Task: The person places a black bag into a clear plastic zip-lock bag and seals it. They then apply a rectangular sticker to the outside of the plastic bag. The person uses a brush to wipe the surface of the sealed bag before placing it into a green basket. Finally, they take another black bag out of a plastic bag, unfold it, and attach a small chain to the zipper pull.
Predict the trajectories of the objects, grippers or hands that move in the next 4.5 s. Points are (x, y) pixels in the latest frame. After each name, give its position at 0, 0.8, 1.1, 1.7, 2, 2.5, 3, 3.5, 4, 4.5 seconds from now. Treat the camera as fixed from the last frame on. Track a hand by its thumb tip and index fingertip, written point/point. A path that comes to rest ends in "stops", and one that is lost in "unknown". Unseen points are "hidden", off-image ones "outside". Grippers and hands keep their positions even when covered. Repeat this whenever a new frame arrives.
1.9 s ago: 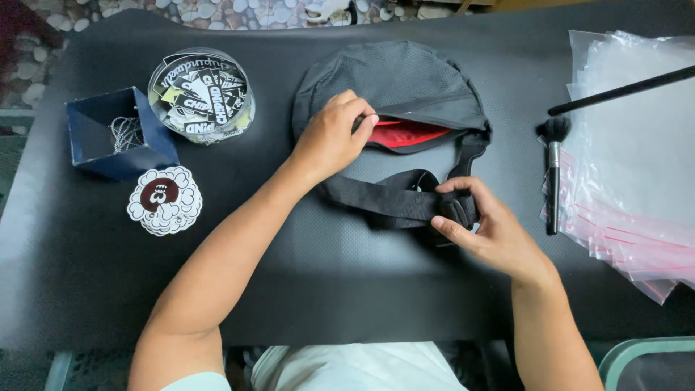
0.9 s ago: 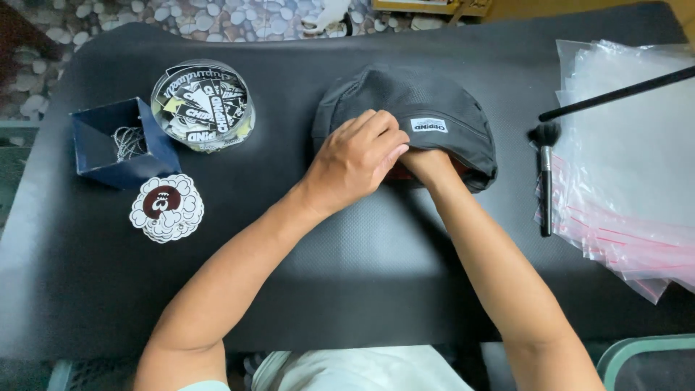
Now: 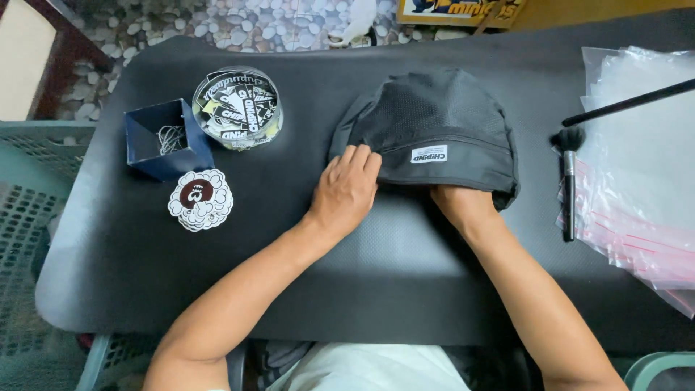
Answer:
black fabric bag with white label: (429, 130) (424, 136) (418, 142) (414, 144) (415, 144) (411, 147) (411, 147) (417, 141) (417, 139) (422, 145)
left hand: (369, 176)/(370, 173) (368, 190)/(365, 183) (370, 193)/(366, 187) (360, 202)/(357, 182) (373, 206)/(356, 185) (363, 197)/(352, 185) (365, 202)/(353, 183) (400, 180)/(364, 157) (428, 120)/(404, 82) (435, 133)/(428, 90)
right hand: (394, 193)/(410, 179) (412, 202)/(422, 190) (415, 200)/(425, 188) (416, 207)/(425, 195) (412, 210)/(421, 197) (410, 212)/(417, 199) (409, 213)/(416, 198) (405, 211)/(411, 195) (368, 192)/(376, 171) (397, 216)/(404, 193)

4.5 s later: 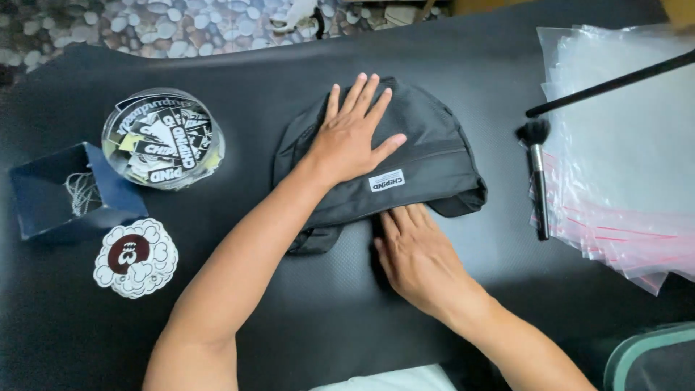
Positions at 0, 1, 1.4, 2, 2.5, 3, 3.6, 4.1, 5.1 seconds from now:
black fabric bag with white label: (391, 157) (375, 157) (371, 155) (378, 155) (378, 159) (387, 158) (388, 166) (392, 169) (394, 165)
left hand: (403, 141)/(389, 93) (359, 282)/(339, 297) (382, 299)/(366, 253) (389, 254)/(355, 211) (379, 250)/(351, 219) (331, 226)/(326, 211) (340, 235)/(331, 226) (340, 231)/(349, 208) (326, 229)/(323, 201)
right hand: (374, 242)/(377, 213) (373, 216)/(360, 190) (374, 206)/(361, 190) (368, 210)/(360, 194) (424, 232)/(450, 184) (457, 211)/(454, 187) (397, 237)/(411, 180) (388, 234)/(400, 185) (400, 230)/(403, 185)

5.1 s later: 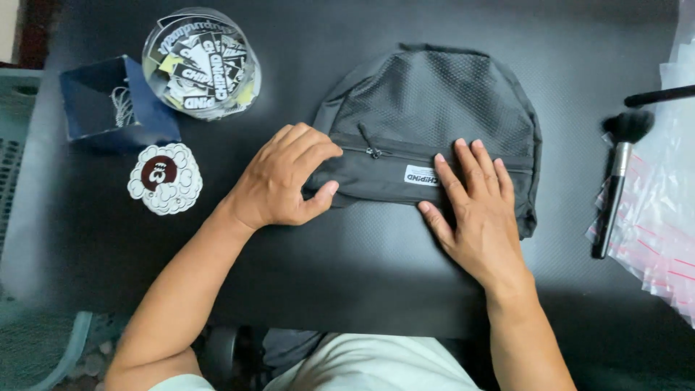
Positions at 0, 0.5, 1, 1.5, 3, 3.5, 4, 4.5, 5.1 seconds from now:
black fabric bag with white label: (430, 133) (414, 145) (408, 140) (413, 140) (413, 138) (411, 139) (409, 135) (401, 142) (398, 145)
left hand: (337, 188)/(341, 158) (309, 210)/(313, 201) (313, 198)/(309, 190) (334, 187)/(324, 179) (325, 179)/(321, 185) (323, 178)/(313, 181) (322, 185)/(311, 190) (317, 214)/(312, 219) (324, 214)/(318, 210)
right hand: (420, 206)/(436, 158) (361, 192)/(359, 173) (361, 172)/(363, 166) (352, 180)/(356, 173) (338, 197)/(340, 180) (341, 198)/(346, 186) (351, 184)/(359, 177) (357, 198)/(370, 196) (333, 206)/(338, 194)

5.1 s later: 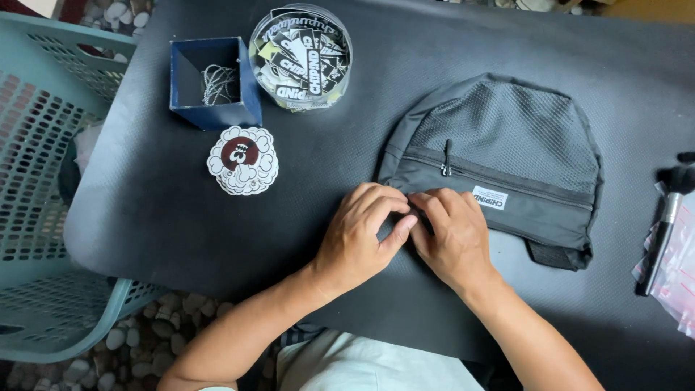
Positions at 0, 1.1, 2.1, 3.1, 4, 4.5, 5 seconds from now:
left hand: (414, 217)/(407, 213) (399, 207)/(403, 204) (394, 207)/(401, 209) (398, 240)/(402, 223) (213, 72)/(212, 75) (209, 73)/(195, 80) (173, 39)/(185, 36)
right hand: (408, 211)/(414, 200) (433, 240)/(434, 223) (388, 221)/(401, 220) (428, 198)/(435, 202) (483, 174)/(489, 183) (481, 176)/(488, 185) (478, 179)/(484, 188)

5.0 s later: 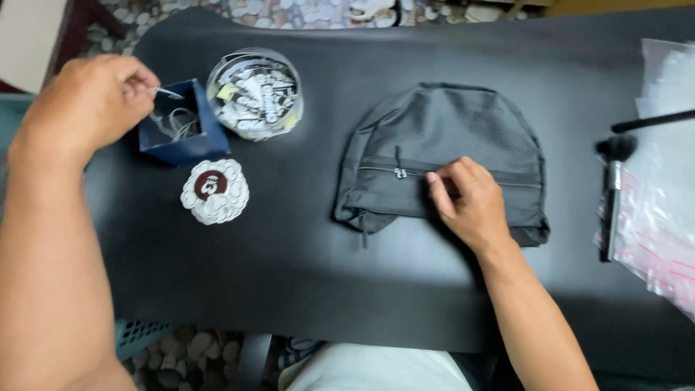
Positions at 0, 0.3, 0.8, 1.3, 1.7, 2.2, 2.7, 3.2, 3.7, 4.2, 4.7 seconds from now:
small silver ball chain: (165, 92) (165, 91) (165, 73) (404, 181) (399, 195) (398, 171) (379, 175) (381, 195) (380, 195) (371, 197) (375, 191)
left hand: (139, 93)/(151, 89) (139, 92)/(145, 92) (141, 84)/(146, 80) (392, 185)/(396, 180) (390, 194)/(390, 193) (382, 230)/(354, 206) (354, 211)/(348, 214) (352, 209)/(347, 207) stops
right hand: (433, 175)/(440, 182) (433, 175)/(442, 184) (436, 175)/(443, 183) (409, 186)/(406, 176) (405, 203)/(405, 175) (404, 182)/(409, 179) (386, 182)/(391, 177) (371, 208)/(381, 190) (374, 204)/(383, 191) (373, 200)/(376, 199) (378, 196)/(379, 195)

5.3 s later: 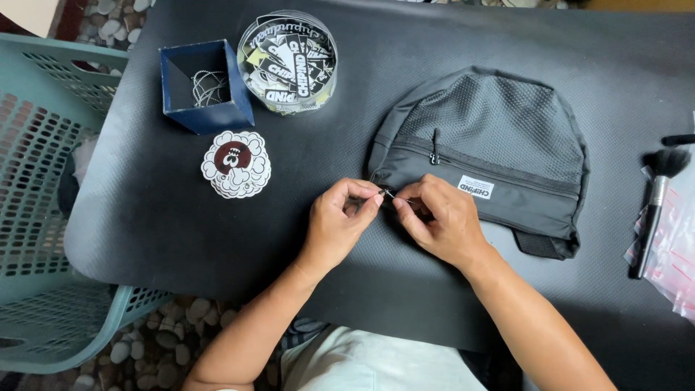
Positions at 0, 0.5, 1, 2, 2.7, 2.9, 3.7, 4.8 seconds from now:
left hand: (379, 200)/(376, 197) (379, 200)/(375, 198) (382, 204)/(376, 203) (381, 190)/(386, 176) (387, 183)/(395, 171) (382, 178)/(387, 159) (388, 167)/(394, 148) (371, 170)/(370, 157)
right hand: (396, 200)/(400, 200) (391, 197)/(397, 196) (389, 195)/(394, 193) (393, 201)/(395, 196) (402, 204)/(402, 195) (409, 196)/(406, 188) (415, 183)/(410, 177) (437, 169)/(436, 157)

